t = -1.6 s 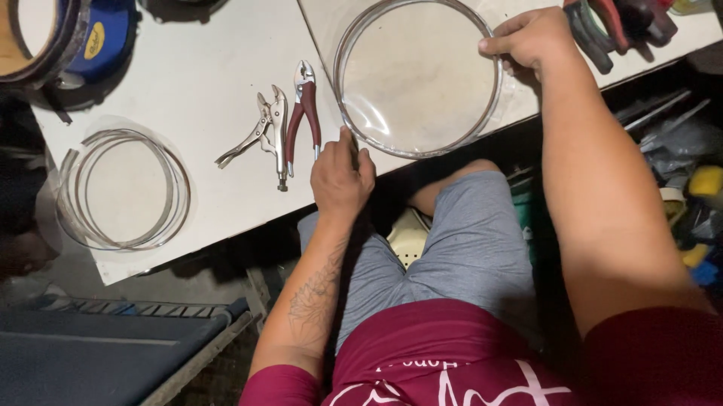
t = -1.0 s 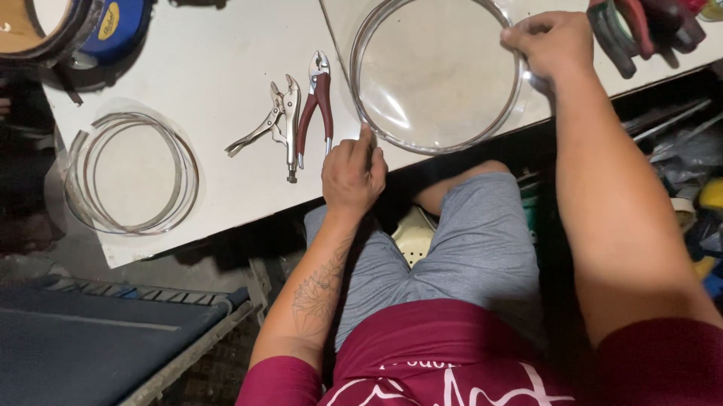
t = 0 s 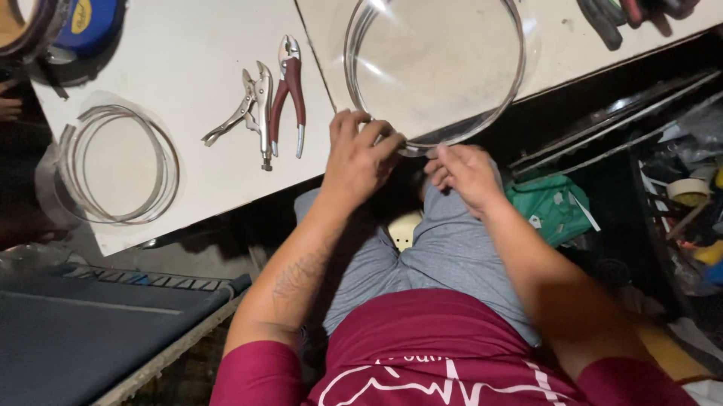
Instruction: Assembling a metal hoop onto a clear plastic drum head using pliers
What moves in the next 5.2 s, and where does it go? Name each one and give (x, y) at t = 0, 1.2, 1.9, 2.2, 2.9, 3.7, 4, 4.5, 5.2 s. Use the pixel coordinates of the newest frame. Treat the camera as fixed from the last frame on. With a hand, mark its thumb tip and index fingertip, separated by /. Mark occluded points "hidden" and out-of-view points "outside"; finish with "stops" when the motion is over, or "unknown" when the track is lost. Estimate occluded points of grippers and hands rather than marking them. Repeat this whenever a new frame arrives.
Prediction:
clear drum head with metal hoop: (435, 60) (444, 74) (440, 56) (436, 52) (452, 70) (412, 85) (418, 87) (412, 94) (426, 78)
left hand: (403, 151)/(401, 138) (346, 84)/(352, 64) (347, 119)/(345, 92) (346, 123)/(344, 97) (380, 37)/outside (402, 158)/(406, 170) (396, 160)/(401, 169) (398, 171)/(401, 174) (276, 175)/(232, 117)
right hand: (443, 146)/(433, 159) (500, 145)/(496, 128) (525, 109)/(524, 98) (527, 96)/(527, 81) (489, 148)/(494, 127) (469, 143)/(465, 159) (460, 162)/(451, 174) (442, 164)/(439, 167) (465, 149)/(438, 163)

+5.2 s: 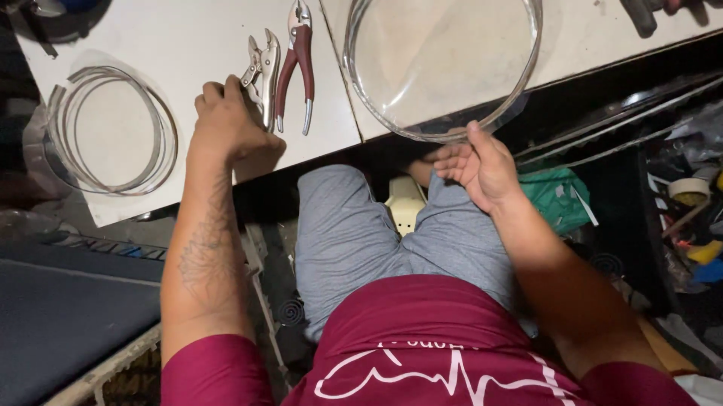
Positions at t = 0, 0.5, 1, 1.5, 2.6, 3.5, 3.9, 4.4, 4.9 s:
clear drum head with metal hoop: (443, 47) (440, 48) (443, 49) (448, 51) (452, 53) (459, 52) (454, 51) (465, 68) (470, 66)
silver locking pliers: (261, 74) (242, 78) (252, 114) (393, 190) (418, 174) (417, 179) (411, 178) (419, 180) (418, 188)
red-handled pliers: (297, 59) (297, 59) (297, 59) (297, 59) (297, 59) (297, 59) (297, 59) (297, 59) (307, 72)
left hand: (278, 146)/(232, 82) (252, 126)/(223, 90) (301, 173)/(300, 134) (389, 246)/(395, 203) (423, 220)/(414, 190) (433, 206)/(418, 202) (422, 199)/(411, 201) (420, 185)/(405, 217) (320, 116)/(286, 88)
right hand: (479, 125)/(449, 140) (439, 148)/(450, 138) (436, 140)/(448, 137) (434, 130)/(448, 135) (434, 127)/(441, 136) (429, 134)/(433, 138) (414, 241)/(429, 223) (386, 248)/(374, 247) (385, 256)/(380, 256)

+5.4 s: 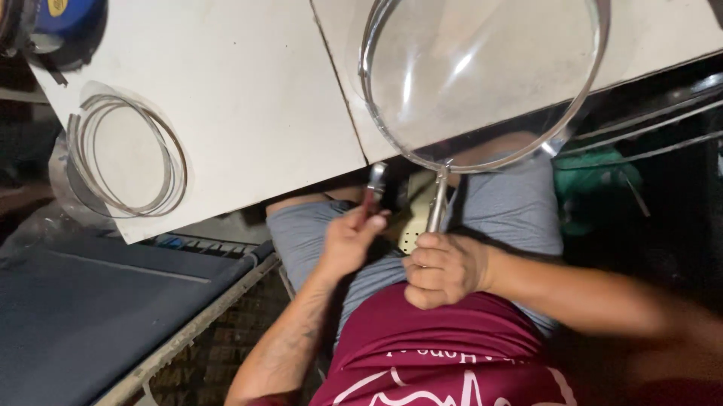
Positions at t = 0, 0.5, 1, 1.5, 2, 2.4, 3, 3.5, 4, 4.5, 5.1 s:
clear drum head with metal hoop: (483, 56) (480, 60) (473, 65) (468, 76) (470, 70) (479, 69) (477, 71) (482, 69) stops
silver locking pliers: (437, 206) (457, 209) (459, 212) (460, 224) (456, 212) (454, 213) (449, 216) (448, 213) stops
red-handled pliers: (371, 196) (393, 189) (397, 186) (399, 189) (402, 184) (401, 184) (403, 187) (404, 185) (414, 188) stops
left hand: (382, 224)/(381, 224) (396, 206)/(409, 189) (397, 200)/(395, 186) (400, 198)/(413, 176) (402, 206)/(412, 163) (399, 201)/(409, 181) (404, 193)/(408, 190) (402, 201)/(409, 186) (408, 196)/(409, 190) (413, 197)/(409, 200) (416, 198)/(412, 200)
right hand: (402, 273)/(406, 288) (434, 275)/(446, 294) (432, 281)/(451, 301) (431, 305)/(456, 321) (425, 288)/(452, 305) (421, 285)/(434, 303) (413, 291)/(429, 306) (416, 286)/(425, 299) (414, 283)/(421, 298) (412, 289)/(421, 299) (414, 294)/(421, 303)

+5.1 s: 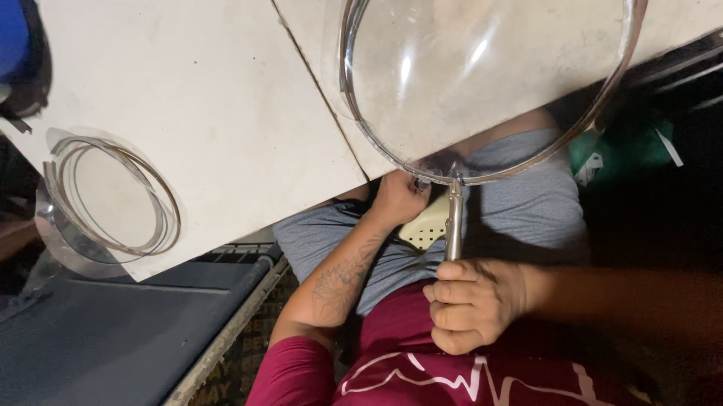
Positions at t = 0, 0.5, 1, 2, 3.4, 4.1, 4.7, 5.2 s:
silver locking pliers: (454, 226) (454, 226) (454, 227) (453, 226) (453, 216) stops
red-handled pliers: (417, 185) (411, 185) (409, 187) (408, 185) (387, 192) (385, 190) (386, 188) (394, 189)
left hand: (425, 188)/(421, 191) (414, 188)/(419, 178) (413, 190)/(412, 192) (413, 189)/(417, 179) (382, 223)/(388, 190) (383, 223)/(377, 200) (383, 223)/(374, 217) (389, 222)/(382, 218)
right hand: (429, 317)/(437, 328) (429, 315)/(439, 327) (430, 316)/(439, 327) (424, 306)/(438, 328) (430, 306)/(441, 314) (437, 309)/(440, 301) (436, 312)/(434, 302) (436, 310)/(433, 302)

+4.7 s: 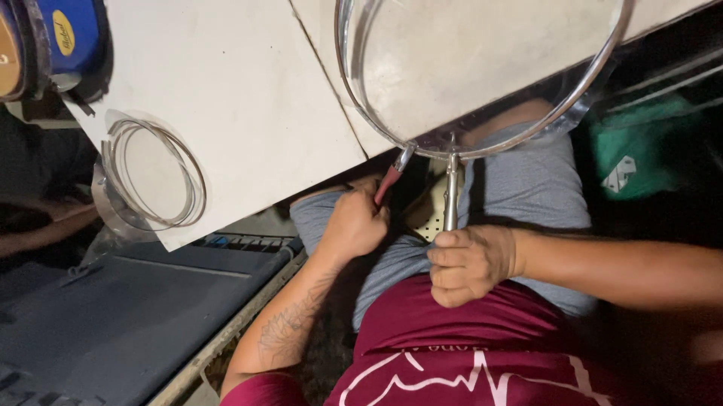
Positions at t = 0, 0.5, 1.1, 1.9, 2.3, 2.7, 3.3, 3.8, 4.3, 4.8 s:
clear drum head with metal hoop: (480, 25) (478, 26) (481, 26) (484, 27) (481, 25) (482, 28) (491, 35) (487, 52) (479, 54) (481, 40)
silver locking pliers: (451, 197) (450, 198) (449, 198) (454, 201) (453, 200) (456, 202) (463, 205) (473, 219) (469, 218) (465, 210)
red-handled pliers: (391, 177) (399, 178) (406, 180) (392, 181) (389, 177) (385, 176) (390, 174) (399, 174) (396, 181) (396, 174)
left hand: (387, 211)/(380, 206) (393, 209)/(387, 206) (400, 217)/(398, 204) (385, 214)/(382, 211) (384, 210)/(380, 205) (382, 209)/(379, 205) (392, 198)/(387, 198) (403, 188)/(413, 176) (398, 192)/(410, 184) (401, 190)/(396, 194)
right hand: (432, 293)/(433, 285) (431, 290)/(431, 285) (429, 290)/(429, 285) (437, 295)/(436, 288) (435, 295)/(434, 288) (438, 299)/(438, 294) (446, 307)/(444, 299) (444, 317)/(470, 333) (441, 320)/(470, 333) (439, 311)/(461, 322)

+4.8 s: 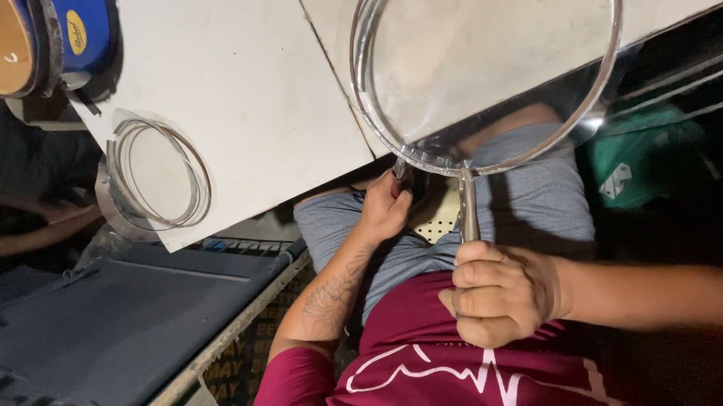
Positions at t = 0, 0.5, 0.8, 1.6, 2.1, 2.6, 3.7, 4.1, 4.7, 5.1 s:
clear drum head with metal hoop: (486, 48) (487, 43) (482, 46) (481, 52) (482, 47) (482, 46) (507, 16) outside outside outside
silver locking pliers: (468, 211) (467, 205) (463, 205) (465, 214) (457, 206) (454, 209) (452, 191) (449, 169) (424, 186) (261, 99)
red-handled pliers: (399, 178) (403, 178) (405, 179) (403, 184) (419, 182) (420, 186) (388, 195) (309, 118) (286, 117) (286, 117)
left hand: (403, 194)/(398, 198) (410, 196)/(409, 194) (408, 193)/(415, 166) (403, 198)/(414, 182) (421, 198)/(424, 165) (426, 198)/(431, 164) (388, 228)/(392, 208) (322, 160)/(286, 125) (418, 219)/(446, 184) (277, 134)/(239, 90)
right hand: (441, 309)/(462, 320) (435, 299)/(462, 314) (430, 298)/(455, 314) (435, 309)/(467, 328) (423, 295)/(454, 315) (419, 298)/(446, 316) (416, 288)/(426, 288) (410, 257)/(417, 258) (411, 333)/(373, 301) (445, 215)/(439, 191)

